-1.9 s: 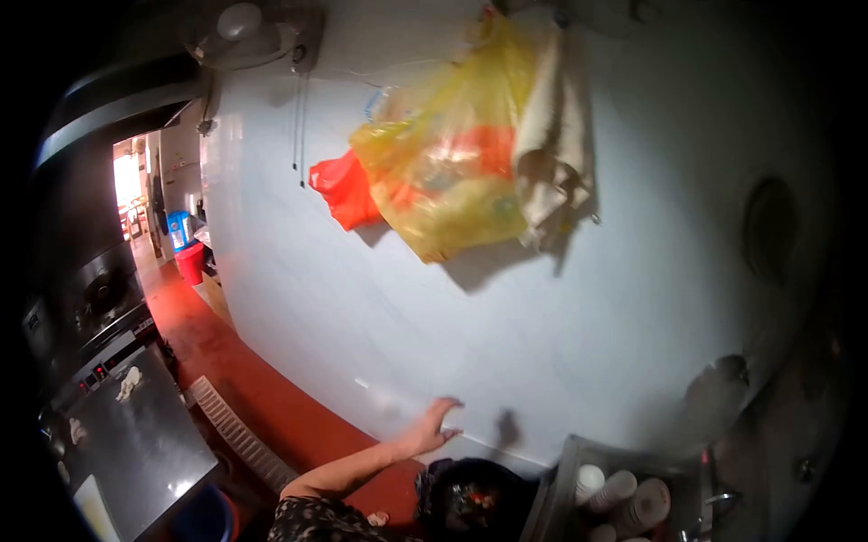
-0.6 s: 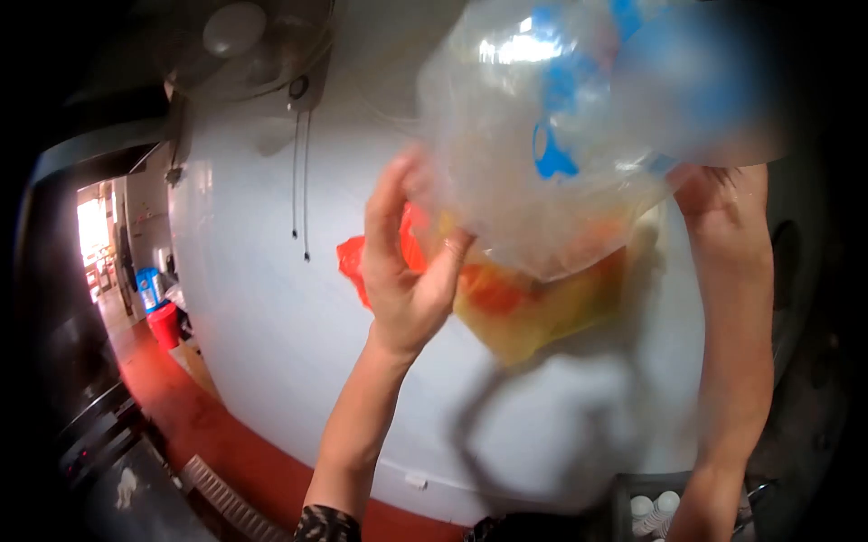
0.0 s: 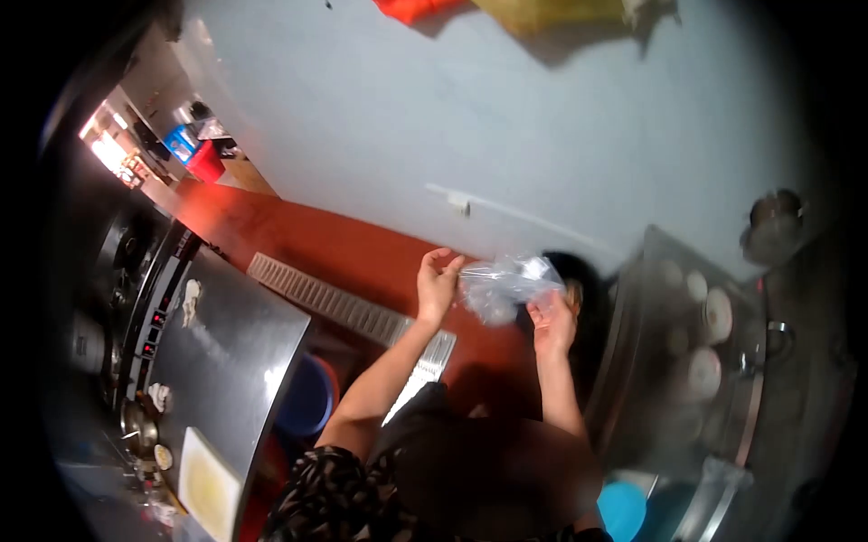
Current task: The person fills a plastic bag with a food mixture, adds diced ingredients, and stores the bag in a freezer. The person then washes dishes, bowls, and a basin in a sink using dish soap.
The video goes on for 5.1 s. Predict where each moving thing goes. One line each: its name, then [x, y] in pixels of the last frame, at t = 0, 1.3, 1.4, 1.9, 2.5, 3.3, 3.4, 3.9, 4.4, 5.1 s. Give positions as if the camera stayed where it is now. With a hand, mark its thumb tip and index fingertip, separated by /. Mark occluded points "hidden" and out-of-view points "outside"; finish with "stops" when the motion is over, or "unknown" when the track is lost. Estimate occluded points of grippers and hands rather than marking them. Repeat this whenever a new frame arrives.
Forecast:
clear plastic bag with blue print: [505, 286] [411, 503] [395, 504] [382, 499] [378, 516] [413, 519] [425, 518] [480, 488] [473, 500] [477, 505]
green plastic colander: hidden outside outside outside outside outside outside outside [455, 541] [447, 538]
left hand: [460, 260]/[452, 258] [394, 485]/[401, 480] [392, 493]/[393, 492] [332, 478]/[338, 473] [340, 505]/[342, 502] [371, 493]/[375, 496] [388, 492]/[393, 496] [445, 520]/[445, 517] [443, 526]/[443, 526] [440, 501]/[442, 500]
right hand: [558, 291]/[553, 288] [447, 522]/[460, 517] [416, 513]/[435, 509] [432, 518]/[431, 513] [403, 527]/[409, 522] [444, 524]/[449, 527] [467, 515]/[468, 520] [498, 512]/[502, 511] [503, 515]/[505, 514] [495, 537]/[497, 534]

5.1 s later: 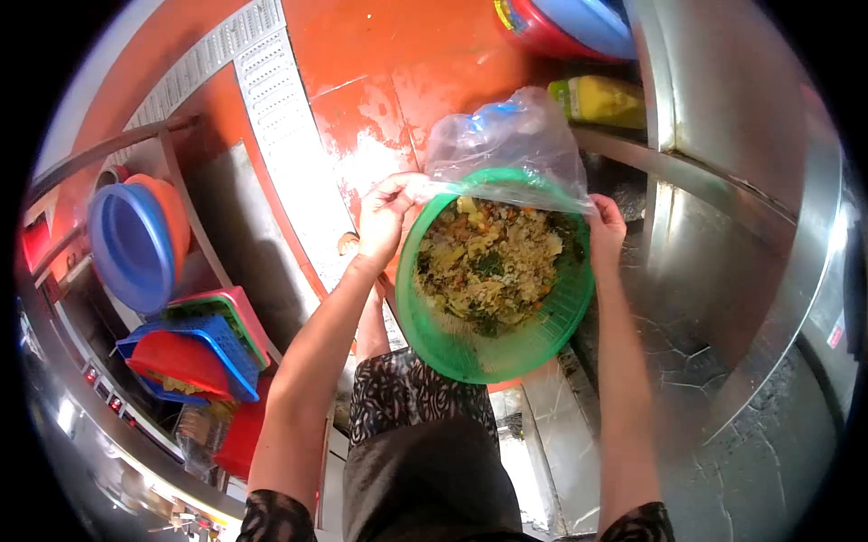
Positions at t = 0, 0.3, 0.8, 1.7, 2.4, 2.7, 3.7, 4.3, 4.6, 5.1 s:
clear plastic bag with blue print: [505, 146] [490, 154] [487, 160] [468, 173] [320, 237] [333, 274] [347, 257] stops
green plastic colander: [496, 275] [505, 278] [506, 297] [413, 332] [267, 430] [315, 356] [327, 319] [333, 322] [328, 325] [324, 334]
left hand: [417, 187]/[422, 182] [412, 222]/[410, 215] [400, 233]/[398, 226] [421, 272]/[422, 266] [298, 356]/[294, 354] [321, 336]/[320, 336] [333, 302]/[324, 294] [326, 309]/[322, 314] stops
right hand: [587, 206]/[586, 198] [586, 216]/[584, 205] [581, 220]/[581, 207] [571, 224]/[581, 223] [428, 287]/[447, 283] [392, 285]/[406, 281] [398, 260]/[411, 260] [397, 263]/[409, 264] [405, 260]/[413, 258] [401, 263]/[412, 265]

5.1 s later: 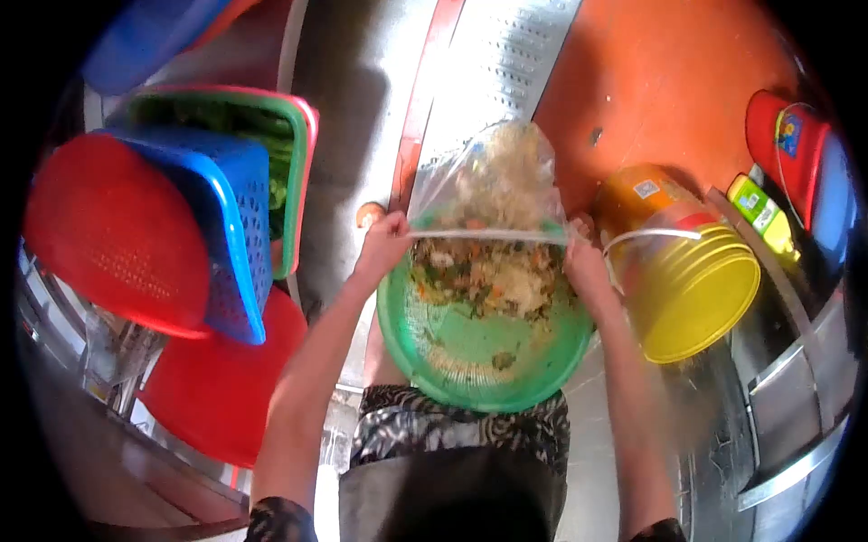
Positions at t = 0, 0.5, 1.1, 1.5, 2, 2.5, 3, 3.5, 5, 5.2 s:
clear plastic bag with blue print: [491, 183] [487, 180] [481, 177] [489, 177] [488, 165] stops
green plastic colander: [486, 306] [484, 299] [477, 306] [487, 312] [487, 301] [470, 299] [477, 297] [466, 320] [470, 287] [466, 285]
left hand: [412, 228]/[405, 232] [415, 240]/[402, 240] [406, 223]/[395, 222] [414, 225]/[398, 225] [408, 217]/[394, 214] [383, 243]/[391, 201] [400, 239]/[406, 196] [376, 242]/[383, 201] [385, 238]/[386, 199] [374, 232]/[377, 193]
right hand: [570, 240]/[571, 247] [564, 258]/[566, 259] [569, 249]/[570, 250] [580, 253]/[583, 257] [583, 227]/[584, 232] [631, 235]/[616, 229] [580, 234]/[571, 233] [575, 231]/[574, 223] [563, 260]/[541, 254] [567, 259]/[545, 253]

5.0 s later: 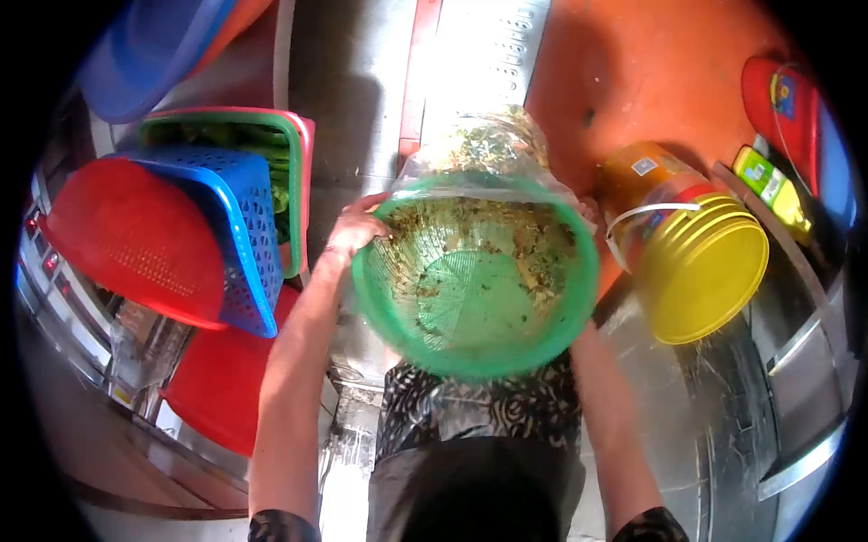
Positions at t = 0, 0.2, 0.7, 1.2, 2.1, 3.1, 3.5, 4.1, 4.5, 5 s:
clear plastic bag with blue print: [484, 149] [481, 154] [485, 154] [475, 157] [479, 152] [482, 149] [481, 150] [478, 156] [505, 186] [505, 186]
green plastic colander: [475, 276] [470, 275] [471, 275] [462, 277] [471, 281] [480, 279] [482, 282] [470, 289] [451, 298] [416, 336]
yellow bucket with white handle: [685, 245] [685, 245] [685, 245] [685, 245] [685, 245] [685, 245] [685, 245] [685, 245] [685, 245] [678, 264]
left hand: [388, 234]/[387, 197] [377, 229]/[378, 192] [385, 226]/[385, 189] [370, 229]/[378, 189] [378, 235]/[386, 194] [376, 241]/[379, 201] [374, 248]/[378, 207] [375, 232]/[383, 196] [355, 251]/[365, 217] [305, 339]/[320, 315]
right hand: [567, 245]/[545, 240] [571, 243]/[549, 239] [538, 302]/[529, 294] [503, 303]/[490, 290] [424, 319]/[401, 305] [494, 243]/[477, 208] [563, 190]/[565, 189] [550, 205]/[548, 211] [544, 211]/[541, 213] [659, 350]/[638, 329]

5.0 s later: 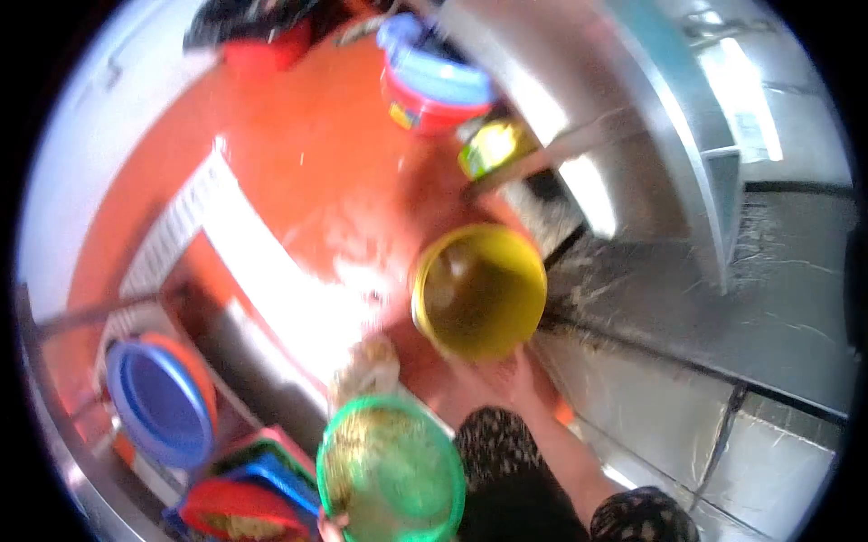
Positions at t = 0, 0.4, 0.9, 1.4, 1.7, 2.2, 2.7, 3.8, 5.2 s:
green plastic colander: [391, 474] [309, 440] [189, 515] hidden hidden hidden hidden hidden [469, 354]
yellow bucket with white handle: [479, 293] [453, 280] [478, 245] [593, 18] [609, 25] [642, 8] [660, 14] [672, 52] [523, 255]
left hand: [336, 508]/[335, 494] [376, 470]/[372, 460] [301, 515]/[302, 488] [107, 447]/[97, 424] unknown
right hand: [518, 345]/[501, 351] [497, 330]/[490, 324] [607, 367]/[577, 354] [822, 277]/[804, 274] [788, 230]/[770, 192] [758, 197]/[763, 162] [767, 198]/[768, 167] [730, 223]/[709, 208] [577, 342]/[556, 335]

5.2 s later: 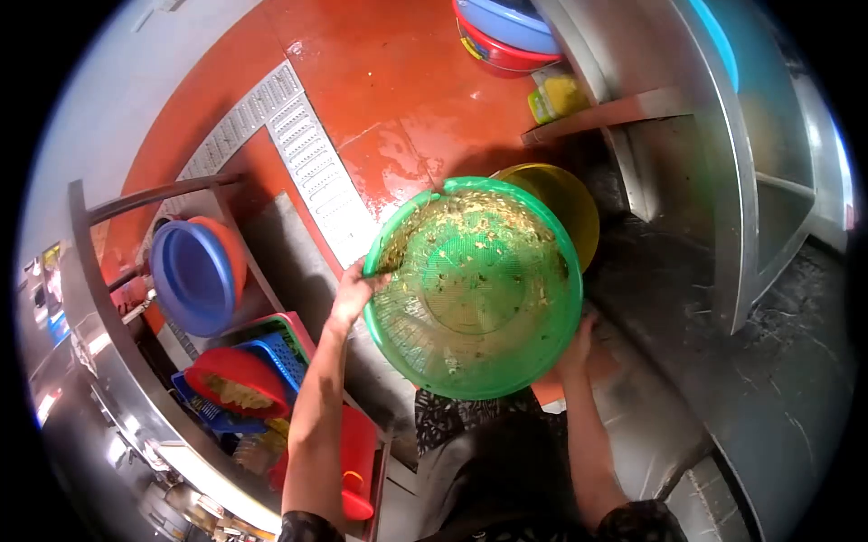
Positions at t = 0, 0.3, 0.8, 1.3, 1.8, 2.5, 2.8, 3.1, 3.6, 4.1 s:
clear plastic bag with blue print: [386, 285] [386, 285] [386, 285] [386, 285] [386, 285] [386, 285] [386, 285] [386, 285] [366, 294] [307, 444]
green plastic colander: [473, 287] [486, 281] [532, 238] [407, 234] [411, 241] [548, 242] [552, 235] stops
left hand: [387, 278]/[382, 258] [431, 226]/[430, 206] [477, 286]/[460, 271] [365, 319]/[363, 301] [375, 318]/[374, 309] [483, 257]/[469, 238] [432, 275]/[419, 266] [357, 338]/[332, 348] [355, 321]/[355, 318] [297, 448]/[301, 453]
right hand: [579, 312]/[563, 298] [545, 341]/[546, 333] [492, 322]/[477, 317] [597, 263]/[589, 248] [523, 223]/[500, 217] [599, 317]/[600, 312] [553, 340]/[546, 337] [419, 301]/[430, 286] [422, 290]/[421, 296] [394, 365]/[391, 377]

